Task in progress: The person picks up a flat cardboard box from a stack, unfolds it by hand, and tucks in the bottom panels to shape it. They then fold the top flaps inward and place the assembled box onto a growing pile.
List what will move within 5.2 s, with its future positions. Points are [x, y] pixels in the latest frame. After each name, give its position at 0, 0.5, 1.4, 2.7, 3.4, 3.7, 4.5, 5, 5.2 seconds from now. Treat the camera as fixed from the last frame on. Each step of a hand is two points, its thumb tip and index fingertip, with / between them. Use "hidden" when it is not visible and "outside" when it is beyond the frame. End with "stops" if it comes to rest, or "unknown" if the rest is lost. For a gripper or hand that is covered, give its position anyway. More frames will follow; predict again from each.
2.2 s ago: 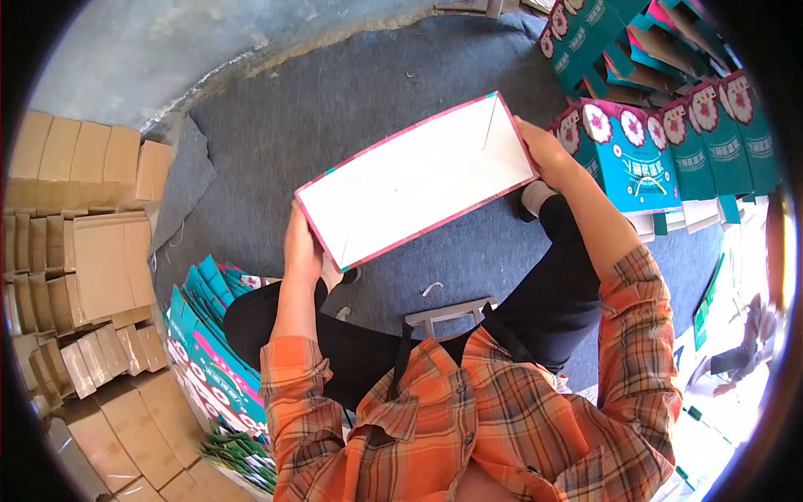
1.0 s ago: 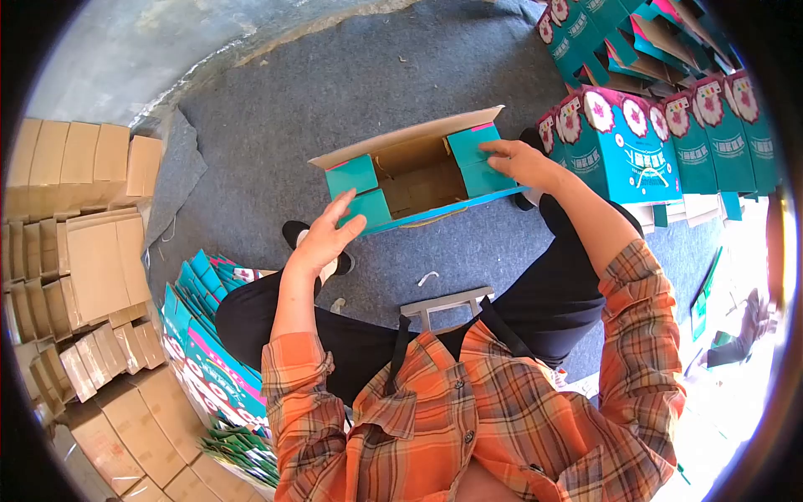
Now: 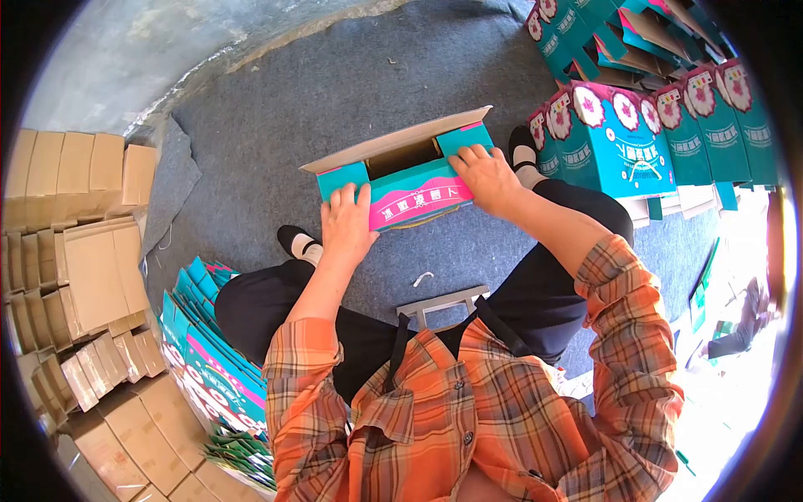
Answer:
teal and pink printed cardboard box: [406, 173] [406, 173] [407, 167] [650, 131] [642, 130] [642, 125] stops
left hand: [373, 228]/[366, 182] [372, 226]/[368, 186] [383, 222]/[378, 184] [325, 178]/[328, 166] [347, 185]/[348, 170] [344, 193]/[342, 178] [213, 389]/[208, 394] [254, 402]/[258, 401] [243, 398]/[245, 395]
right hand: [475, 187]/[453, 154] [477, 186]/[455, 159] [448, 187]/[429, 157] [691, 174]/[675, 173] [682, 172]/[661, 176] [685, 179]/[698, 187] [512, 124]/[502, 108] [516, 132]/[507, 115] [517, 135]/[507, 117]

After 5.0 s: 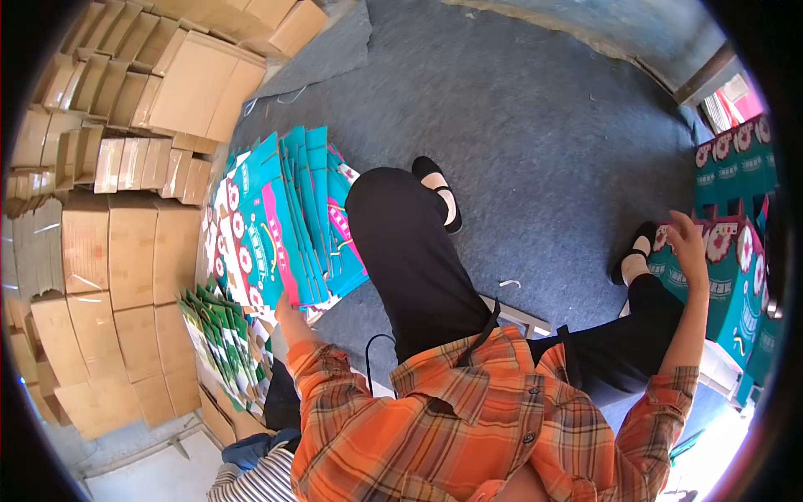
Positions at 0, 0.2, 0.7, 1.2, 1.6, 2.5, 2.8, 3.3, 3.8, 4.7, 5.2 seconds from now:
teal and pink printed cardboard box: [255, 236] [250, 227] [232, 150] [524, 55] [601, 120] [595, 205] [604, 200] [601, 187] [596, 192] [592, 208] [587, 215]
left hand: [282, 287]/[286, 289] [274, 276]/[278, 275] [247, 192]/[248, 184] [385, 108]/[393, 90] [488, 125]/[494, 112] [499, 158]/[508, 146] [527, 189]/[522, 138] [516, 157]/[499, 115] [510, 158]/[526, 111] [529, 157]/[530, 148] [539, 188]/[546, 137]
right hand: [671, 227]/[671, 211] [670, 230]/[670, 213] [673, 224]/[673, 206] [703, 192]/[698, 186] [703, 202]/[699, 198] [668, 206]/[698, 201] [673, 227]/[696, 192] [672, 222]/[685, 181] [660, 228]/[673, 181] [663, 212]/[672, 192] [630, 233]/[645, 186]

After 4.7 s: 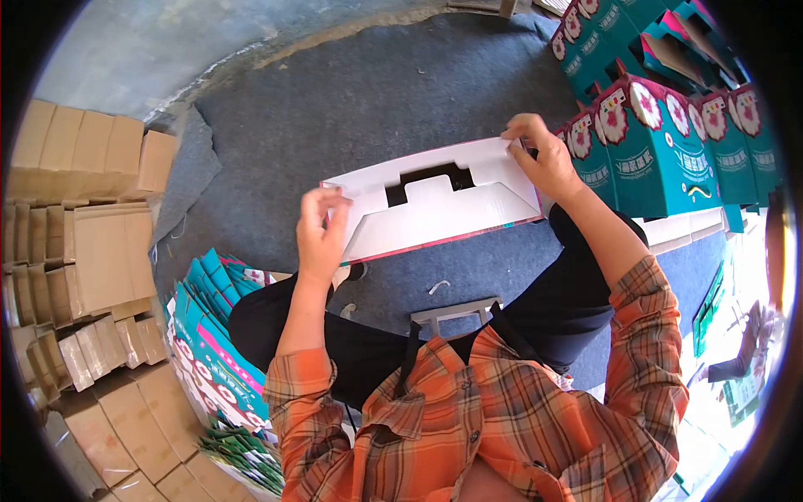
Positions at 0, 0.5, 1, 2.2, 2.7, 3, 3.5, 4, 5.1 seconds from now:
left hand: [342, 201]/[341, 190] [376, 214]/[354, 166] [380, 208]/[355, 171] [333, 213]/[340, 211] [332, 205]/[323, 190] [344, 229]/[319, 193] [335, 237]/[317, 197] [333, 238]/[327, 185] [383, 237]/[373, 211]
right hand: [517, 146]/[515, 120] [494, 191]/[481, 136] [485, 178]/[481, 139] [519, 179]/[513, 180] [522, 159]/[518, 154] [514, 166]/[509, 151] [516, 176]/[499, 152] [507, 174]/[494, 147] [491, 178]/[485, 158]

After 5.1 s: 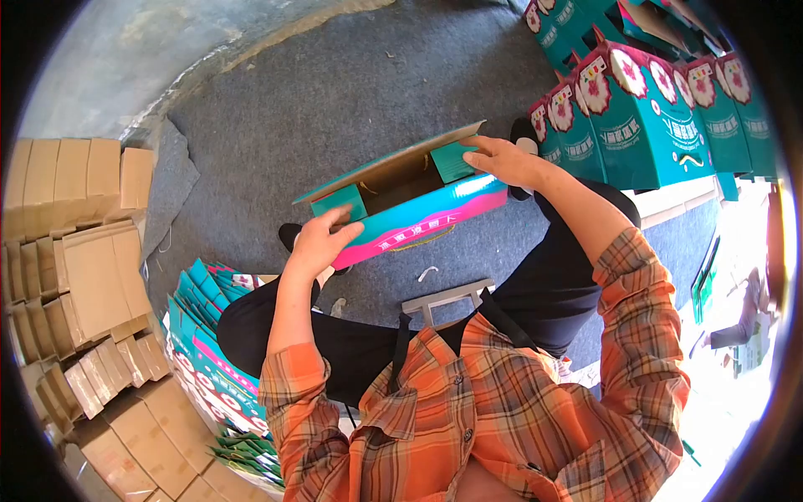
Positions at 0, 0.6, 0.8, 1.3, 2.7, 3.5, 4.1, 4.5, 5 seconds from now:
teal and pink printed cardboard box: [404, 198] [404, 197] [403, 194] [401, 195] [397, 179] [601, 17] [688, 110] [685, 110] [676, 96]
left hand: [359, 231]/[348, 205] [381, 248]/[376, 206] [375, 252]/[376, 203] [374, 250]/[376, 202] [312, 202]/[306, 178] [247, 183]/[246, 167] [280, 184]/[279, 167] [293, 190]/[295, 173] [296, 196]/[292, 180]
right hand: [467, 159]/[460, 139] [484, 197]/[464, 169] [484, 192]/[463, 168] [484, 195]/[461, 171] [444, 193]/[433, 166] [739, 108]/[711, 78] [742, 171]/[719, 169] [741, 166]/[713, 163] [748, 172]/[749, 169]

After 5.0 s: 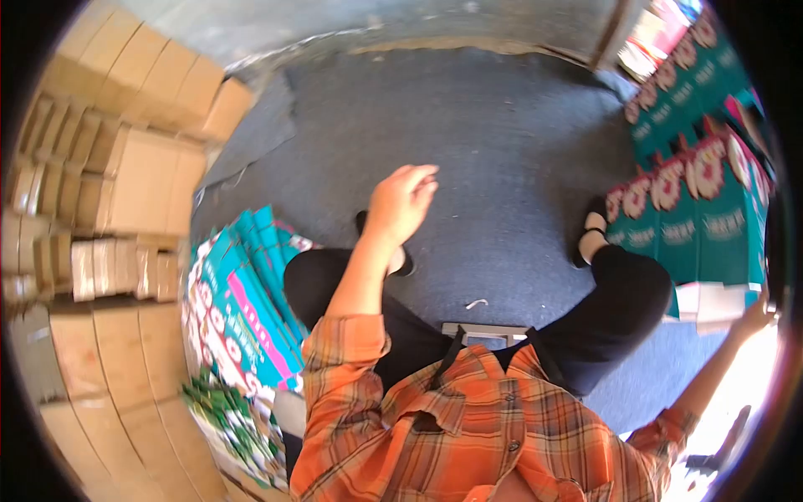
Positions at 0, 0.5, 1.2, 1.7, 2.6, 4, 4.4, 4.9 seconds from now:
teal and pink printed cardboard box: [236, 320] [236, 320] [233, 320] [243, 324] [181, 284] [471, 186] [467, 210] [473, 204]
left hand: [432, 182]/[433, 167] [275, 205]/[274, 188] [277, 370]/[279, 371] [291, 365]/[298, 364] [204, 314]/[201, 309] [392, 195]/[391, 177] stops
right hand: [768, 285]/[769, 284] [607, 180]/[601, 165] [605, 211]/[599, 195] [602, 213]/[597, 196] [600, 207]/[594, 190] [620, 177]/[621, 157] [614, 185]/[613, 163] [619, 171]/[613, 163]

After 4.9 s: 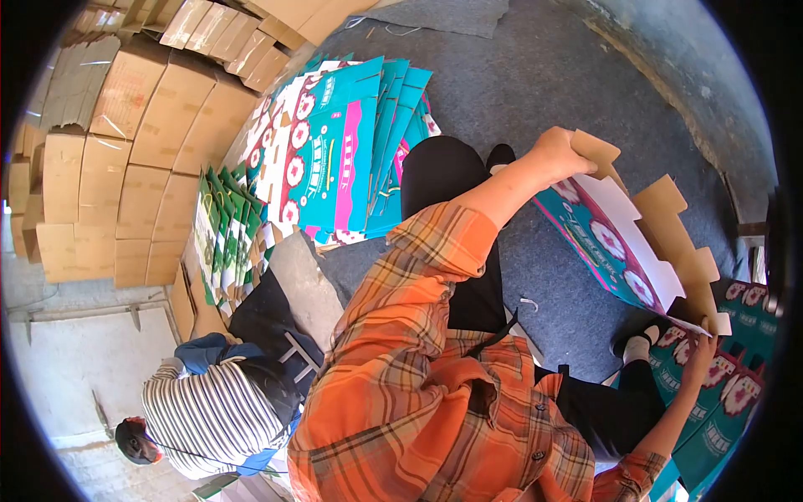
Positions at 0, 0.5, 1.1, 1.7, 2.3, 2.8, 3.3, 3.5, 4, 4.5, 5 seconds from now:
teal and pink printed cardboard box: [627, 238] [641, 259] [659, 264] [660, 272] [663, 284] [650, 271] [642, 260] [660, 271] [651, 266] [648, 267] [659, 270]
left hand: [594, 164]/[595, 152] [606, 165]/[602, 163] [610, 216]/[630, 177] [599, 184]/[626, 152] [635, 211]/[652, 207] [605, 235]/[621, 218] [658, 195]/[658, 145] [644, 260]/[649, 193] [618, 234]/[641, 227] [606, 265]/[635, 240] [637, 214]/[649, 194]
right hand: [706, 324]/[707, 314] [692, 337]/[703, 308] [696, 327]/[704, 292] [695, 338]/[702, 304] [697, 337]/[702, 309] [693, 339]/[706, 306] [678, 324]/[702, 294] [677, 325]/[700, 294] [679, 325]/[705, 299] [640, 336]/[662, 299] [698, 316]/[703, 308]

